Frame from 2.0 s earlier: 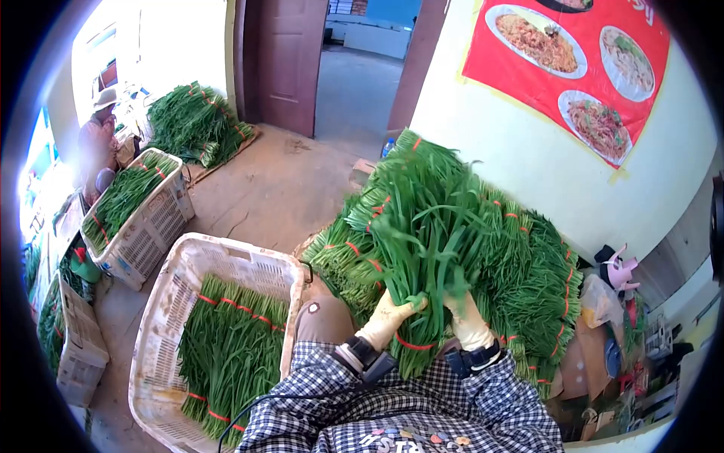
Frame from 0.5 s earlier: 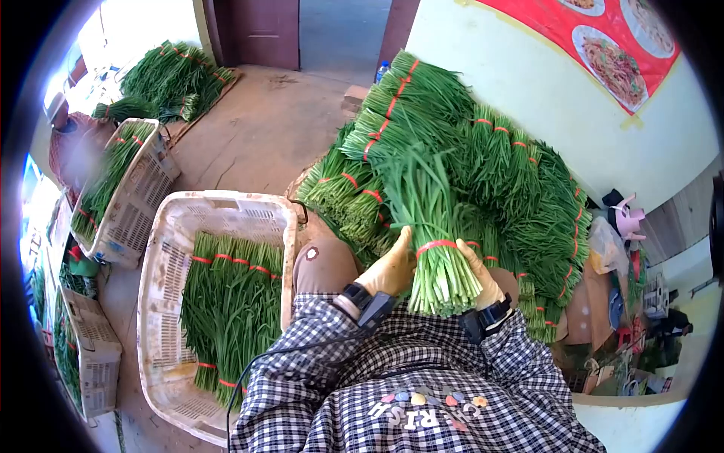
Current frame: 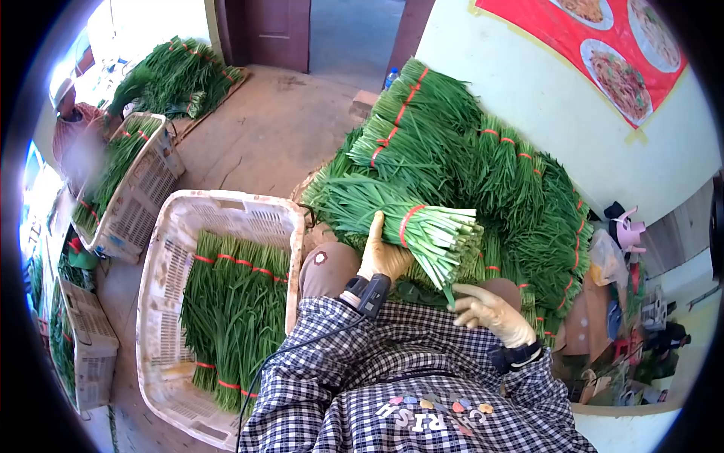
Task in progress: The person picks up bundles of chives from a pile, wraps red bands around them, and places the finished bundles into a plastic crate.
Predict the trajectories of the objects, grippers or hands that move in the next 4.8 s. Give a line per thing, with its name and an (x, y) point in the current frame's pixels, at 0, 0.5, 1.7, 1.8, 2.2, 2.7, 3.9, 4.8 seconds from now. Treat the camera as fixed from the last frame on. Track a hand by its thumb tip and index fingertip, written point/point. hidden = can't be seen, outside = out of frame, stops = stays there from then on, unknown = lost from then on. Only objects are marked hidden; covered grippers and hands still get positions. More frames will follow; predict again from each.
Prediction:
chive bundle with red band: (387, 217) (371, 208) (213, 346) (215, 346) (215, 346) (205, 337) stops
chive bundle with red band: hidden hidden (443, 234) (443, 234) (443, 234) (443, 234) (448, 232) (419, 227)
left hand: (381, 209)/(403, 205) (354, 211)/(372, 194) (217, 363)/(192, 344) (218, 360)/(196, 346) (220, 358)/(198, 346) (233, 331)/(213, 306) (279, 315)/(277, 306) (407, 225)/(419, 220)
right hand: (474, 299)/(457, 285) (449, 303)/(442, 318) (385, 300)/(381, 289) (383, 300)/(379, 288) (384, 299)/(380, 287) (425, 280)/(422, 269) (448, 241)/(442, 242) (509, 233)/(518, 206)

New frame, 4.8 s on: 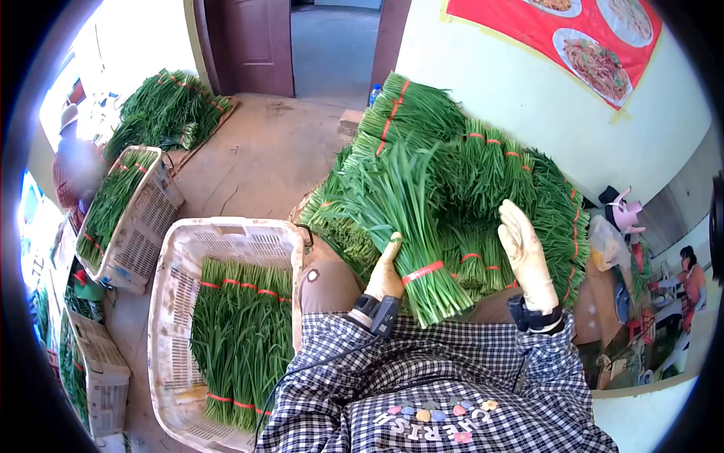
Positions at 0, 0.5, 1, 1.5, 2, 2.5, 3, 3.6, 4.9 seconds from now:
chive bundle with red band: (409, 236) (393, 236) (378, 236) (376, 233) (356, 225) (364, 225) (372, 225) (380, 228) (341, 303)
left hand: (397, 235)/(409, 228) (382, 231)/(393, 225) (364, 226)/(381, 221) (362, 223)/(375, 219) (332, 230)/(368, 215) (342, 229)/(378, 218) (345, 227)/(389, 221) (355, 229)/(401, 226) (350, 326)/(368, 313)
right hand: (493, 231)/(501, 203) (442, 296)/(434, 278) (442, 302)/(444, 292) (431, 292)/(438, 291) (450, 307)/(443, 290) (420, 251)/(417, 227) (421, 250)/(415, 231) (421, 272)/(416, 262) (414, 271)/(409, 262)

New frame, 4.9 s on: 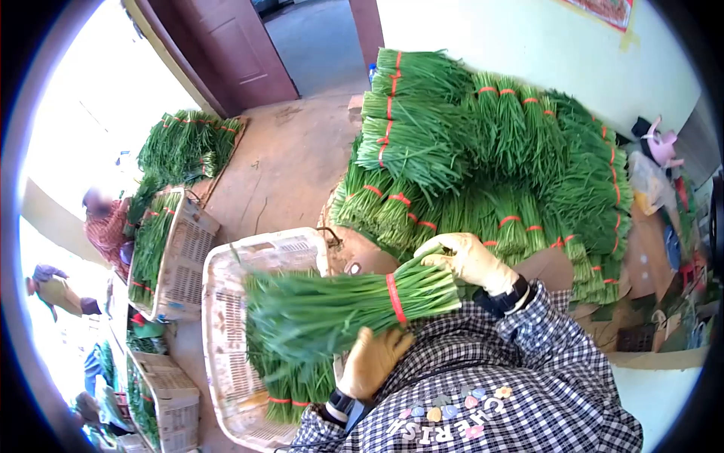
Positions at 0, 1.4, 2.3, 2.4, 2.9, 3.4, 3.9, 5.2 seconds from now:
chive bundle with red band: (356, 304) (369, 315) (355, 323) (353, 323) (356, 322) (360, 322) (364, 318) (341, 339)
left hand: (363, 327)/(387, 308) (411, 280)/(407, 261) (412, 283)/(403, 262) (410, 284)/(401, 262) (382, 284)/(381, 266) (395, 286)/(391, 265) (396, 285)/(392, 265) (416, 331)/(436, 295)
right hand: (423, 261)/(419, 251) (427, 284)/(433, 272) (424, 290)/(428, 289) (432, 281)/(436, 281) (458, 262)/(457, 255) (406, 262)/(407, 255) (428, 268)/(429, 258) (454, 250)/(444, 247)

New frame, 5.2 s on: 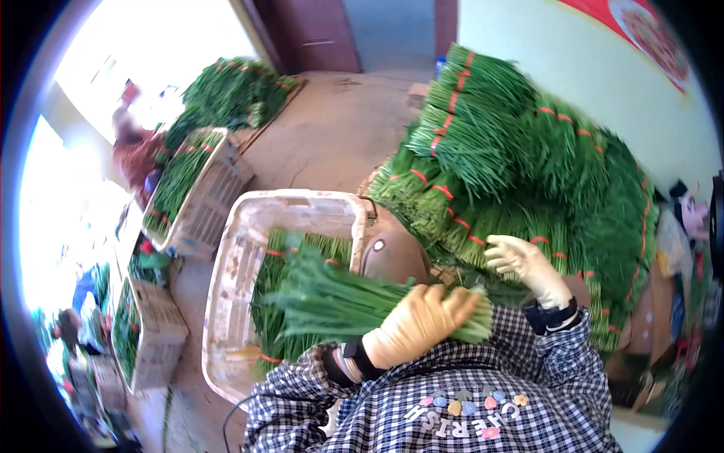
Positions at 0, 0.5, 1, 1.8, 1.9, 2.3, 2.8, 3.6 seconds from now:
chive bundle with red band: (368, 308) (434, 231) (448, 228) (441, 243) (448, 241) (447, 255) (452, 259) (444, 273)
left hand: (443, 318)/(474, 285) (427, 294)/(417, 253) (387, 295)/(379, 218) (403, 283)/(384, 221) (429, 272)/(407, 214) (427, 246)/(428, 238) (436, 249)/(436, 239) (434, 291)/(441, 274)
right hand: (499, 247)/(486, 243) (460, 262)/(446, 235) (467, 258)/(460, 228) (445, 258)/(445, 244) (443, 265)/(448, 241) (463, 271)/(459, 259) (517, 227)/(522, 212) (505, 220)/(479, 219)

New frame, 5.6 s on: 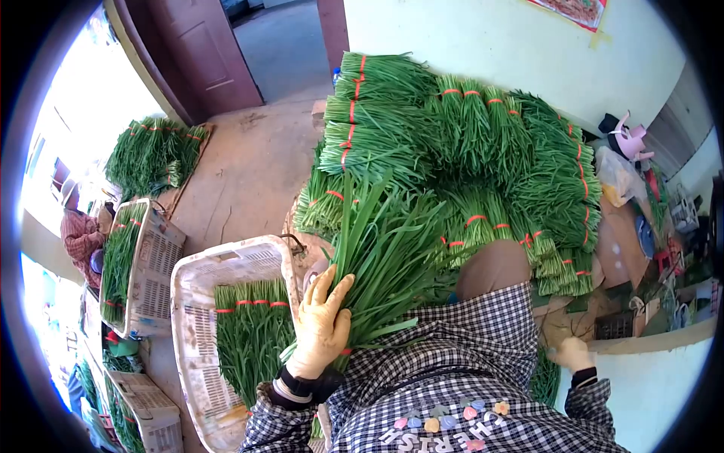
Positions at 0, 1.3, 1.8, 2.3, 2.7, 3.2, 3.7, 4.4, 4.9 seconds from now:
chive bundle with red band: (373, 277) (370, 275) (362, 281) (361, 290) (366, 292) (360, 289) (336, 288) (350, 290) (358, 292)
thin chive flower stalk: hidden hidden (387, 256) (371, 292) (349, 354) (473, 262) (492, 239) hidden hidden
left hand: (339, 309)/(350, 275) (356, 315)/(360, 276) (357, 312)/(353, 281) (359, 318)/(351, 303) (344, 335)/(328, 300) (317, 336)/(309, 307) (287, 337)/(289, 304) (318, 311)/(308, 279) (344, 313)/(326, 277)
right hand: (556, 334)/(555, 330) (415, 219)/(410, 214) (394, 246)/(398, 238) (351, 303)/(346, 294) (342, 347)/(330, 341) (440, 276)/(423, 271) (486, 242)/(477, 248) (529, 303)/(518, 293) (382, 280)/(371, 265)

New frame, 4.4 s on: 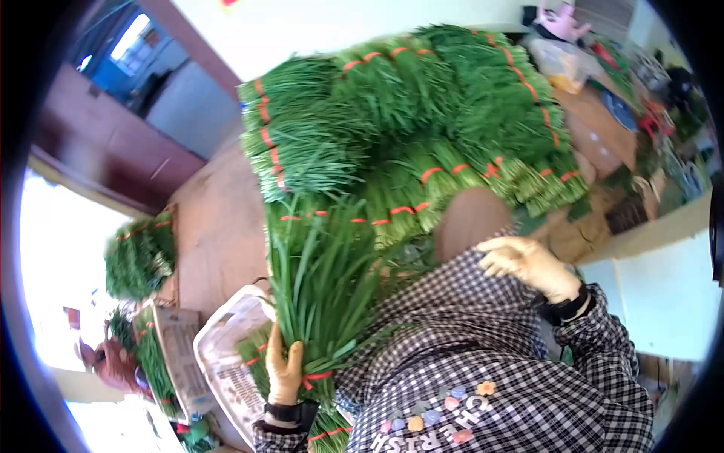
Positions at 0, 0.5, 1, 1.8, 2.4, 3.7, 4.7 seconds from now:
chive bundle with red band: (317, 311) (312, 317) (317, 318) (272, 333) (258, 299) (232, 355) (295, 417)
left hand: (297, 343)/(277, 318) (310, 340)/(285, 313) (281, 323)/(279, 308) (281, 375)/(280, 352) (293, 355)/(262, 329) (239, 381)/(243, 356) (302, 434)/(283, 437)
right hand: (493, 258)/(481, 247) (318, 303)/(309, 290) (369, 301)/(382, 297) (359, 241)/(356, 214) (275, 318)/(268, 311) (288, 301)/(288, 272) (300, 321)/(301, 306)

